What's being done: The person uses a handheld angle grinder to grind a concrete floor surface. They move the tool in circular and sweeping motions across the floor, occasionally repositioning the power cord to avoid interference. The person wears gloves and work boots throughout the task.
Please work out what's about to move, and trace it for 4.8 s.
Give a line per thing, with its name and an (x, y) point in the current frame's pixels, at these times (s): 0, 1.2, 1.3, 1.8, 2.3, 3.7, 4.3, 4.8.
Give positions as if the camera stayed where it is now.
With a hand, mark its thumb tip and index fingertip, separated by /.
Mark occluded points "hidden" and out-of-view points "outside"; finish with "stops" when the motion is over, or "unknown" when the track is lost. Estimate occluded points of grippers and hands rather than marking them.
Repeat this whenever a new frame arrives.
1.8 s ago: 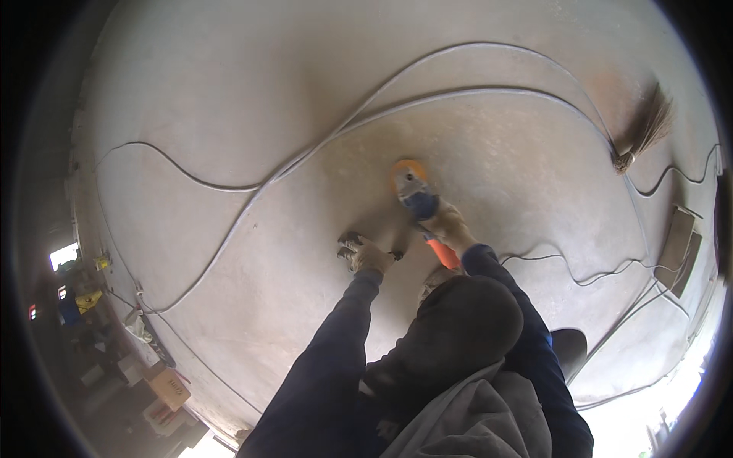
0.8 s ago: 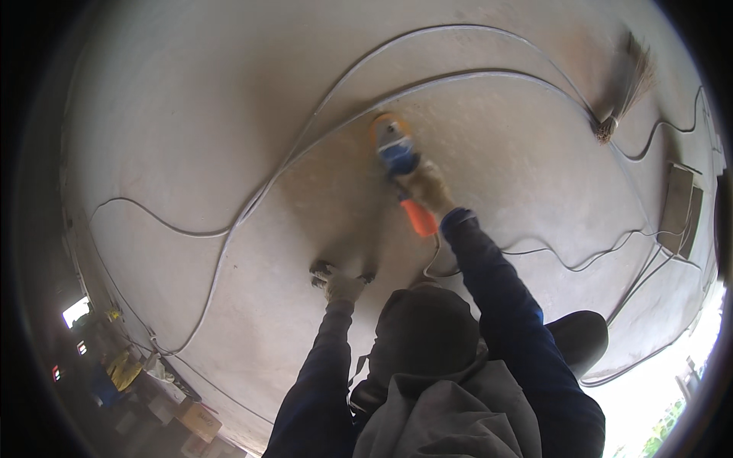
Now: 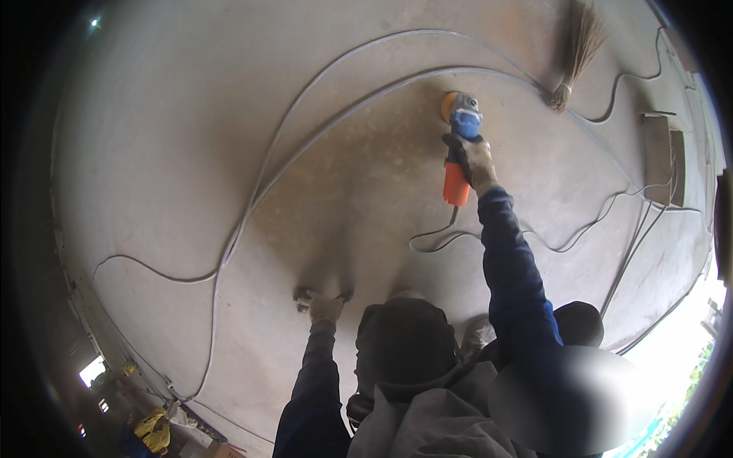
blue and orange angle grinder: (463, 144) (508, 187) (499, 202) (518, 220) (435, 202) (409, 226) (538, 246) (505, 279)
thin gray grinder power cord: (467, 234) (467, 234) (467, 234) (467, 234) (467, 234) (467, 234) (480, 271) (448, 179)
left hand: (346, 294)/(303, 292) (396, 266)/(364, 240) (432, 276)/(421, 238) (453, 312)/(458, 292) (431, 316)/(434, 296) (437, 317)/(435, 298) (450, 298)/(463, 282) (439, 166)/(445, 154)
right hand: (443, 137)/(449, 146) (492, 178)/(497, 183) (487, 195)/(491, 198) (508, 209)/(511, 209) (429, 201)/(437, 196) (403, 233)/(415, 217) (529, 240)/(531, 237) (493, 283)/(498, 269)

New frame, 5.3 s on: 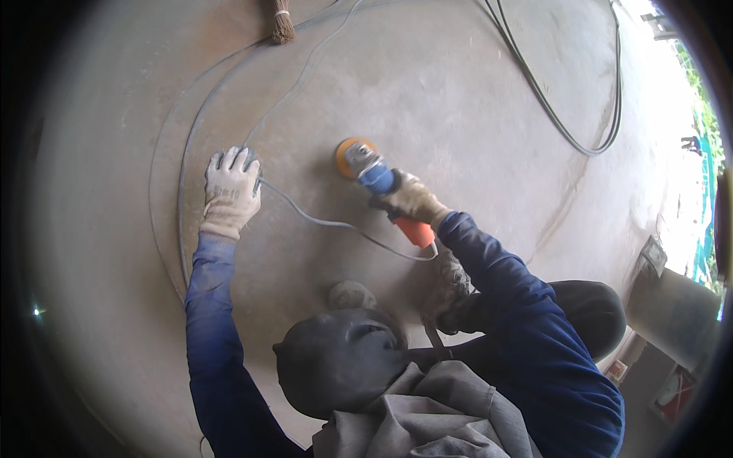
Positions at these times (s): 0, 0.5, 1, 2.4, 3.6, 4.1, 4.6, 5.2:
blue and orange angle grinder: (385, 190) (419, 203) (441, 233) (470, 214) (430, 191) (389, 194) (477, 147) (488, 93)
thin gray grinder power cord: (259, 177) (261, 158) (271, 190) (276, 186) (276, 189) (277, 187) (305, 191) (283, 202)
left hand: (254, 184)/(254, 166) (260, 164)/(256, 143) (276, 198)/(271, 179) (286, 191)/(275, 170) (288, 192)/(276, 174) (288, 189)/(274, 172) (314, 203)/(298, 178) (287, 210)/(276, 191)
right hand: (372, 202)/(382, 189) (400, 204)/(413, 198) (426, 231)/(436, 228) (454, 203)/(459, 208) (418, 185)/(427, 187) (376, 199)/(392, 193) (466, 133)/(468, 141) (478, 77)/(478, 89)

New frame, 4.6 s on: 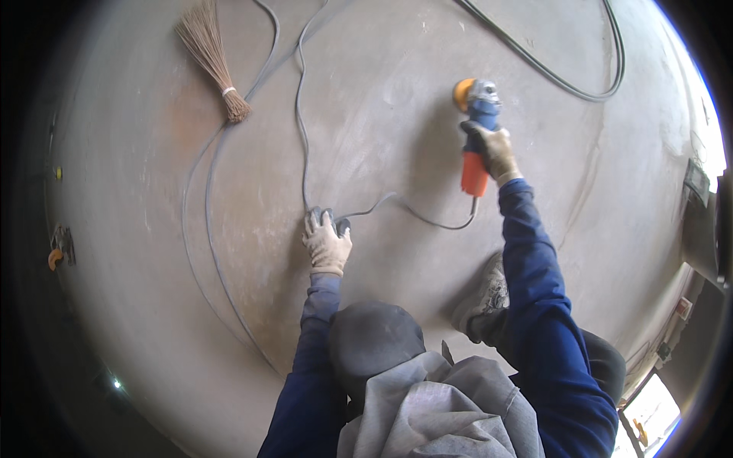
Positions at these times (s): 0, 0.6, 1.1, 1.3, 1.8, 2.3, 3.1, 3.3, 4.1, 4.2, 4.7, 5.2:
blue and orange angle grinder: (479, 135) (475, 73) (450, 52) (410, 90) (404, 96) (440, 75) (410, 57) (408, 46) (407, 23) (413, 16) (398, 56) (410, 45)
thin gray grinder power cord: (337, 219) (320, 235) (312, 230) (278, 231) (261, 233) (282, 206) (245, 140) (249, 150) (241, 158) (234, 160) (216, 165) (213, 150)
left hand: (347, 229)/(326, 211) (325, 242)/(311, 228) (314, 242)/(298, 228) (279, 246)/(265, 229) (266, 250)/(253, 230) (280, 207)/(268, 190) (235, 131)/(235, 117) (236, 143)/(233, 130) (230, 150)/(225, 137) (228, 152)/(220, 142) (206, 158)/(199, 146) (202, 145)/(194, 128)
right hand: (464, 125)/(469, 130) (458, 60)/(464, 71) (431, 40)/(438, 51) (394, 91)/(405, 94) (387, 100)/(396, 101) (424, 72)/(434, 76) (392, 54)/(405, 58) (391, 44)/(403, 48) (389, 17)/(401, 23) (394, 12)/(405, 21) (382, 56)/(393, 57) (392, 42)/(403, 45)

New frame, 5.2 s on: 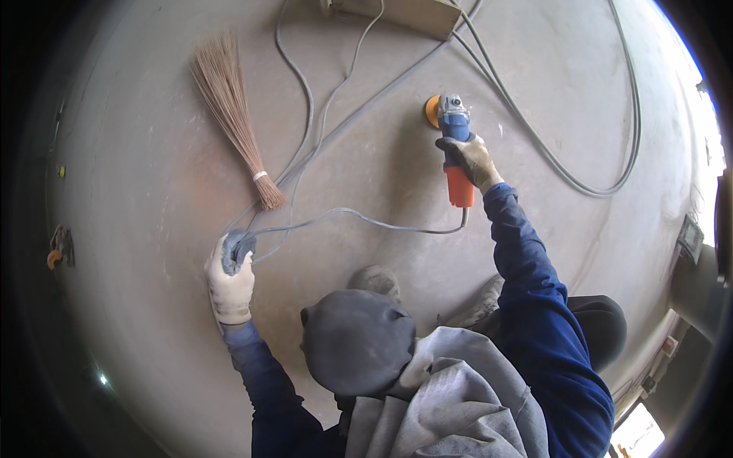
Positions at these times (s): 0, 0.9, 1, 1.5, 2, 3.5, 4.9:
blue and orange angle grinder: (456, 147) (482, 200) (467, 190) (555, 238) (556, 241) (542, 277) (551, 268)
thin gray grinder power cord: (247, 236) (380, 139) (384, 136) (434, 144) (499, 147) (450, 234) (450, 234)
thick gray looped extension cable: (605, 192) (605, 192) (605, 192) (605, 192) (605, 192) (531, 173) (356, 116)
left hand: (246, 255)/(234, 236) (348, 152)/(348, 132) (351, 149)/(352, 130) (391, 153)/(392, 133) (441, 146)/(448, 129) (526, 176)/(528, 170) (259, 101)/(237, 106)
right hand: (439, 143)/(447, 141) (469, 194)/(477, 196) (456, 186)/(464, 187) (553, 224)/(548, 229) (558, 228)/(551, 233) (548, 269)/(536, 268) (545, 261)/(546, 262)

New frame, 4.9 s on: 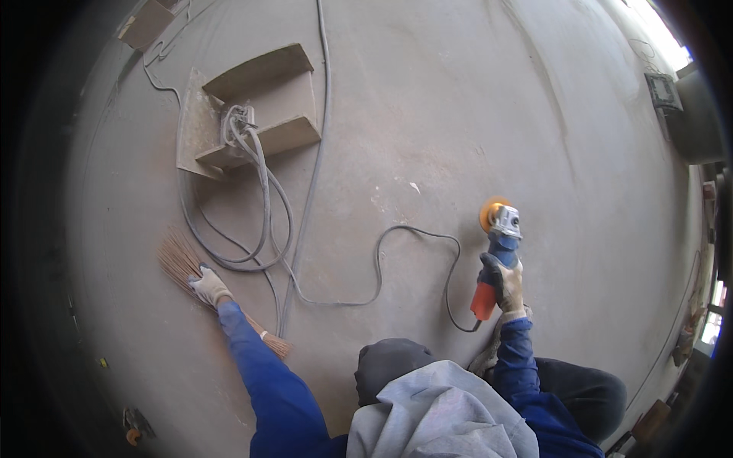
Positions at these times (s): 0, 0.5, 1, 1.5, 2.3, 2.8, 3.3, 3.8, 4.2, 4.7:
blue and orange angle grinder: (497, 259) (447, 204) (464, 197) (474, 180) (459, 171) (454, 140) (410, 138) (414, 130) (426, 135) (430, 113)
left hand: (203, 264)/(193, 274) (351, 251)/(309, 234) (356, 265)/(305, 236) (353, 264)/(308, 236) (365, 300)/(369, 271) (393, 286)/(355, 243) (394, 285)/(360, 250) unknown
right hand: (485, 258)/(491, 256) (434, 204)/(445, 202) (452, 197)/(460, 195) (459, 177)/(466, 177) (443, 166)/(451, 167) (439, 133)/(447, 140) (392, 138)/(402, 139) (396, 127)/(408, 130) (412, 135)/(421, 135) (412, 111)/(421, 116)

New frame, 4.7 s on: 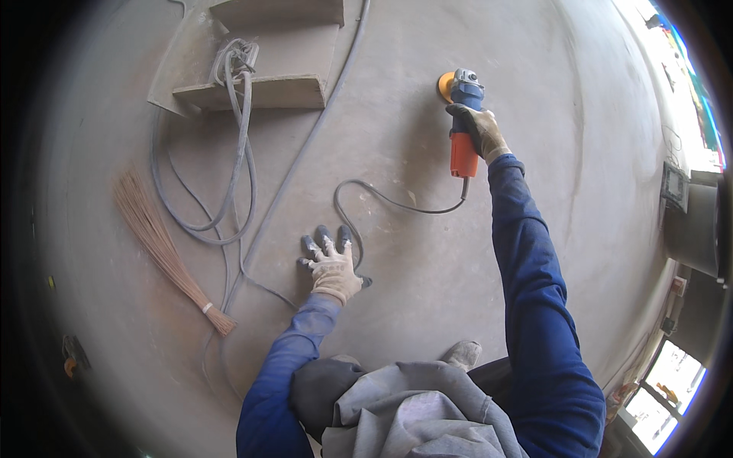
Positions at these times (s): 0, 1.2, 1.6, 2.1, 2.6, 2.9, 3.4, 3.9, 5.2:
blue and orange angle grinder: (464, 120) (446, 121) (399, 165) (401, 144) (451, 181) (507, 230) (496, 212) (497, 210) (434, 216)
right hand: (446, 112)/(454, 119) (428, 108)/(435, 118) (381, 163)/(394, 162) (381, 137)/(394, 146) (438, 171)/(445, 177) (505, 216)/(499, 220) (490, 199)/(490, 207) (490, 198)/(490, 205) (420, 213)/(428, 209)

